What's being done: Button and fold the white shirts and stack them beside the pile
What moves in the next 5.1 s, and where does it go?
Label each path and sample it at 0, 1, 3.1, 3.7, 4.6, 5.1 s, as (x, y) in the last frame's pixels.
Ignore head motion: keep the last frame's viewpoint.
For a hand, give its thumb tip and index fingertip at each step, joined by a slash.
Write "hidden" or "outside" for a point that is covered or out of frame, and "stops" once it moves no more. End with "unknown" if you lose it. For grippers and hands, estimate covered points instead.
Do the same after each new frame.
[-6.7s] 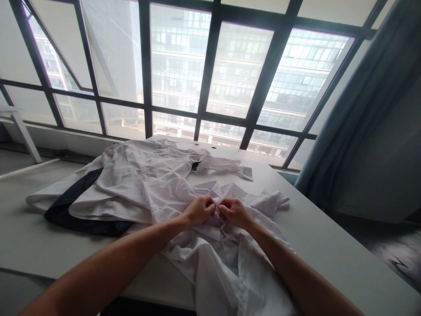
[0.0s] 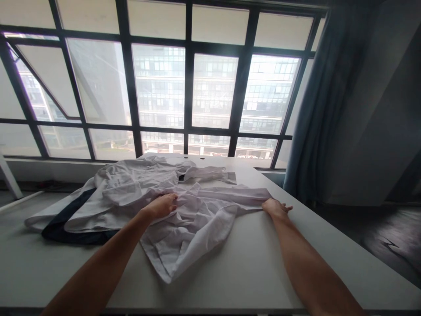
white button-up shirt with chest pocket: (191, 224) (196, 210) (197, 253) (201, 248) (201, 240) (201, 239)
right hand: (261, 200)/(262, 200) (222, 192)/(227, 196) (229, 207)/(229, 203) (238, 206)/(250, 209) (234, 198)/(236, 198) (213, 192)/(215, 191)

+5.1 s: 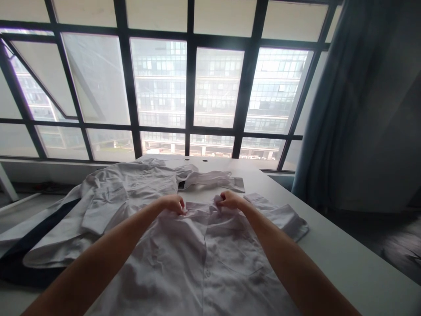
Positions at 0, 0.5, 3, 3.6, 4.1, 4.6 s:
white button-up shirt with chest pocket: (204, 268) (207, 249) (213, 266) (212, 266) (212, 269) (213, 270)
left hand: (184, 217)/(183, 212) (180, 184)/(176, 185) (205, 203)/(204, 204) (208, 201)/(208, 205) stops
right hand: (219, 204)/(221, 203) (221, 185)/(222, 184) (203, 201)/(209, 206) (209, 200)/(208, 201) (208, 200)/(208, 201) unknown

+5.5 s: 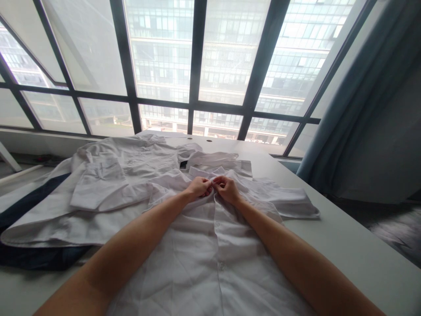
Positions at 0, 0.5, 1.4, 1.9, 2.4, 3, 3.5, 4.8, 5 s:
white button-up shirt with chest pocket: (216, 255) (215, 255) (215, 254) (215, 254) (215, 254) (214, 252) (211, 245) (213, 216) (211, 222)
left hand: (215, 182)/(212, 189) (219, 181)/(211, 189) (217, 180)/(212, 186) (215, 180)/(210, 187) (215, 183)/(209, 187) (211, 183)/(210, 184) (201, 181)/(192, 176) (176, 143)/(176, 142) (190, 168)/(185, 157)
right hand: (212, 183)/(212, 183) (212, 186)/(212, 185) (210, 184)/(212, 183) (211, 183)/(211, 183) (211, 184)/(212, 186) (213, 183)/(213, 187) (230, 180)/(233, 180) (256, 154)/(257, 151) (234, 169)/(239, 159)

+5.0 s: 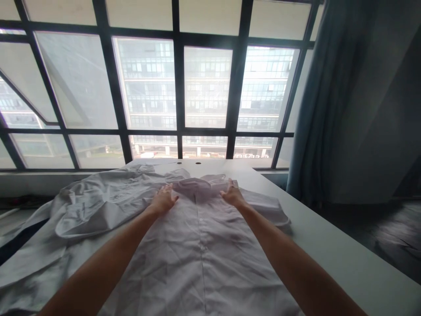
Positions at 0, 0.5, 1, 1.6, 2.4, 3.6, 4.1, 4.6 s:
white button-up shirt with chest pocket: (202, 255) (207, 278) (206, 274) (210, 280) stops
left hand: (177, 196)/(173, 185) (185, 242)/(183, 229) (198, 224)/(197, 225) (200, 217)/(201, 218) (204, 214)/(203, 218) (205, 212)/(202, 221) (204, 212)/(200, 223) (200, 213)/(200, 218)
right hand: (220, 192)/(224, 181) (214, 231)/(218, 223) (200, 222)/(205, 223) (201, 213)/(204, 218) (207, 212)/(207, 214) (201, 213)/(202, 214) (199, 216)/(202, 216) (202, 215)/(202, 217)

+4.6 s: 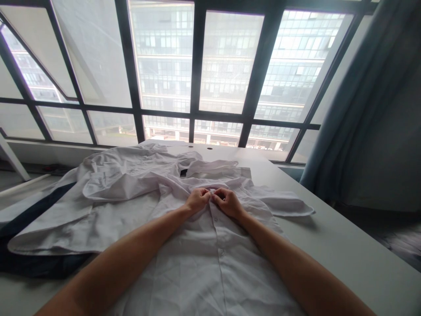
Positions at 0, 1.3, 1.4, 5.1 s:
white button-up shirt with chest pocket: (216, 255) (214, 243) (213, 242) (210, 237)
left hand: (212, 194)/(211, 198) (196, 186)/(200, 180) (193, 184)/(197, 176) (102, 198)/(105, 196)
right hand: (213, 196)/(213, 198) (230, 189)/(225, 179) (229, 187)/(225, 179) (247, 205)/(250, 200)

